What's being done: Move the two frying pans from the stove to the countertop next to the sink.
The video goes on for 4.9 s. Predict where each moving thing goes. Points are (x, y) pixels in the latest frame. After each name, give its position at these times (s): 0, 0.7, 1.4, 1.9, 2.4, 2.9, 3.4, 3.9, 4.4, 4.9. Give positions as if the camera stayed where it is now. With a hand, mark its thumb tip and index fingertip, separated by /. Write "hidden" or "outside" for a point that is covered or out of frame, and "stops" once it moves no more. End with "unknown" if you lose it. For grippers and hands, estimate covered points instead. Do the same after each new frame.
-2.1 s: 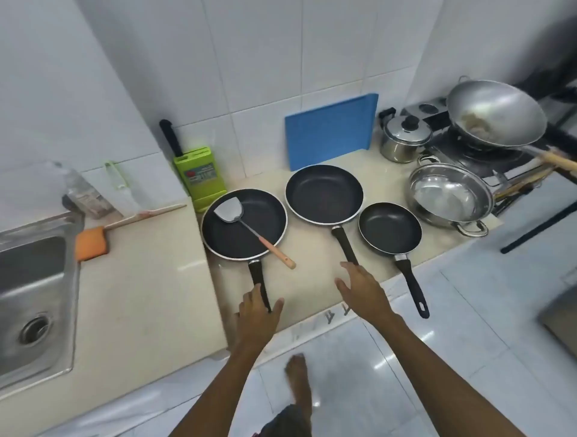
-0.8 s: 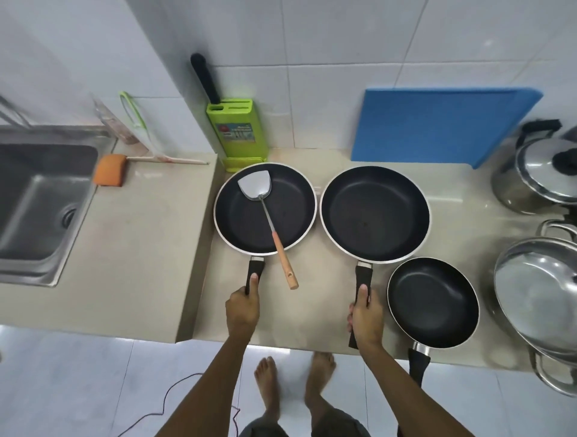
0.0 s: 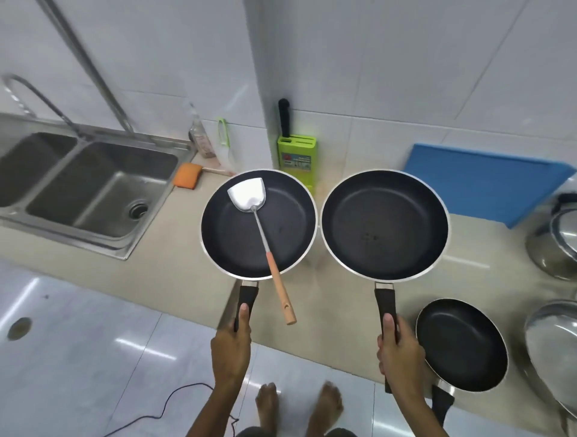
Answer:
large black frying pan: (259, 224) outside outside outside outside outside outside outside outside outside
large black frying pan: (385, 225) (151, 228) outside outside outside outside outside outside outside outside
metal spatula with wooden handle: (266, 245) outside outside outside outside outside outside outside outside outside
left hand: (243, 308)/(249, 338) outside outside outside outside outside outside outside outside outside
right hand: (388, 316)/(379, 326) (169, 325)/(173, 332) outside outside outside outside outside outside outside outside

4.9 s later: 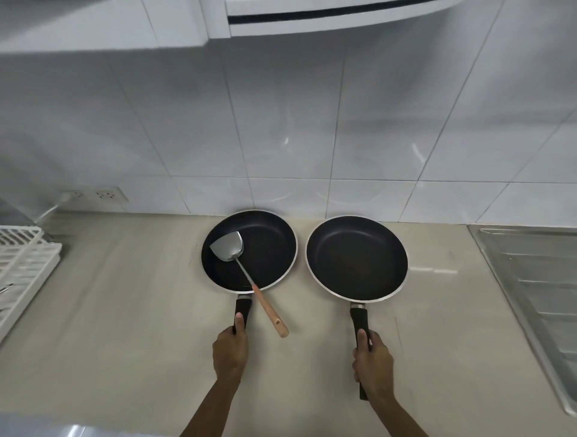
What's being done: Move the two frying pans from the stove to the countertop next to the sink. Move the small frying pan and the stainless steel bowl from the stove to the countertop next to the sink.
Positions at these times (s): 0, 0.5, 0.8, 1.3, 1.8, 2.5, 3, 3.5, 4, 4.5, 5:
large black frying pan: (250, 251) (241, 244) (239, 244) (239, 245) (237, 247) (239, 246) (253, 254) hidden hidden hidden hidden
large black frying pan: (356, 259) (343, 252) (342, 252) (336, 251) (337, 251) (335, 250) (334, 253) (334, 253) hidden hidden hidden
metal spatula with wooden handle: (251, 280) (239, 272) (238, 273) (238, 273) (236, 275) (237, 274) (249, 280) hidden hidden hidden hidden
left hand: (238, 315)/(246, 345) (225, 306)/(229, 337) (224, 305)/(227, 336) (224, 304)/(227, 334) (221, 305)/(226, 334) (223, 304)/(224, 329) (341, 320)/(321, 293) outside outside outside outside
right hand: (362, 333)/(355, 340) (345, 321)/(341, 329) (340, 321)/(335, 330) (336, 320)/(332, 328) (340, 321)/(335, 331) (339, 319)/(335, 329) (400, 336)/(405, 310) outside outside outside outside

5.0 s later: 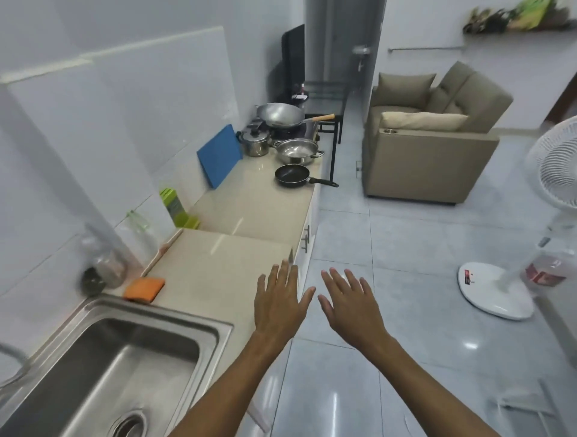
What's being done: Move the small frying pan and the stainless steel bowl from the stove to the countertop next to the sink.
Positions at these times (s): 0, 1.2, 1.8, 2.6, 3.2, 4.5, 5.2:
small black frying pan: (292, 175) (292, 175) (292, 175) (291, 174) (278, 163) (176, 209) outside
two-handled stainless steel bowl: (297, 150) (297, 150) (297, 150) (298, 149) (299, 146) (201, 177) (20, 397)
left hand: (312, 287)/(293, 265) (317, 153)/(307, 157) (316, 171)/(312, 183) (311, 179)/(313, 183) (297, 166)/(303, 172) (235, 209)/(237, 219) outside
right hand: (321, 297)/(325, 272) (321, 151)/(322, 149) (316, 145)/(321, 143) (313, 149)/(316, 152) (317, 145)/(318, 145) (244, 162)/(244, 165) (107, 320)/(114, 322)

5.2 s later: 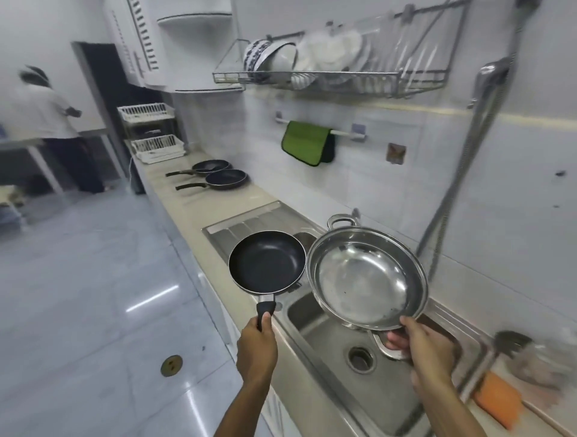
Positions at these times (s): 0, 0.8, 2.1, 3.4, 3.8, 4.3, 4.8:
small black frying pan: (268, 262) (178, 190) (222, 180) (241, 183) stops
two-handled stainless steel bowl: (367, 278) (248, 206) (238, 193) (262, 205) (267, 206) (267, 205) (258, 197)
left hand: (263, 312)/(269, 322) (172, 217)/(177, 225) (205, 189)/(203, 195) (222, 192)/(222, 198) (223, 192)/(223, 197) (223, 194)/(222, 197) (220, 195)/(221, 192)
right hand: (399, 320)/(397, 325) (253, 219)/(252, 222) (232, 202)/(231, 205) (260, 216)/(260, 218) (272, 215)/(272, 217) (275, 210)/(275, 217) (260, 208)/(269, 211)

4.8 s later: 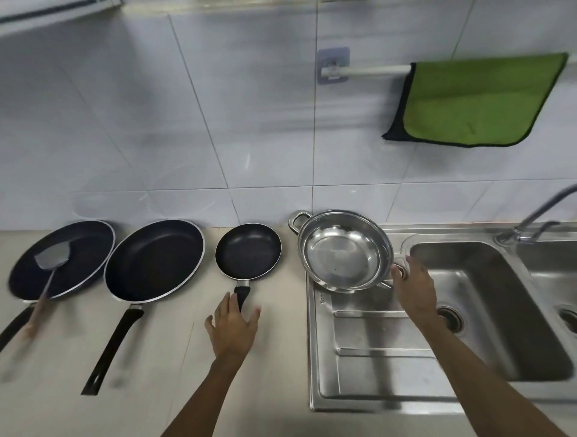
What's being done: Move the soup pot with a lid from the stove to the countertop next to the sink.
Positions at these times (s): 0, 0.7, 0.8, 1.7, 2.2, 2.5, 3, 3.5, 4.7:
left hand: (256, 308)/(235, 298) (363, 335)/(340, 296) (418, 346)/(391, 302) outside outside outside outside outside outside
right hand: (394, 271)/(407, 263) (414, 346)/(421, 321) (456, 360)/(461, 334) outside outside outside outside outside outside

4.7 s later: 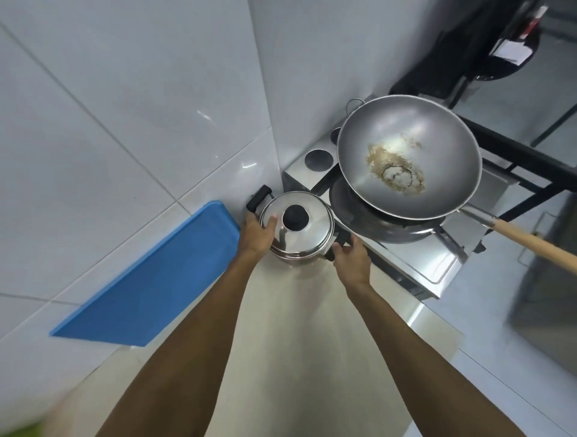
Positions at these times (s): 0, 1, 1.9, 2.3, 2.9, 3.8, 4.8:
steel soup pot with lid: (298, 227) (314, 282) outside outside hidden hidden hidden
left hand: (276, 215)/(258, 209) (258, 274)/(261, 275) outside unknown
right hand: (335, 246)/(344, 236) (371, 283)/(377, 268) outside/(234, 420) outside unknown

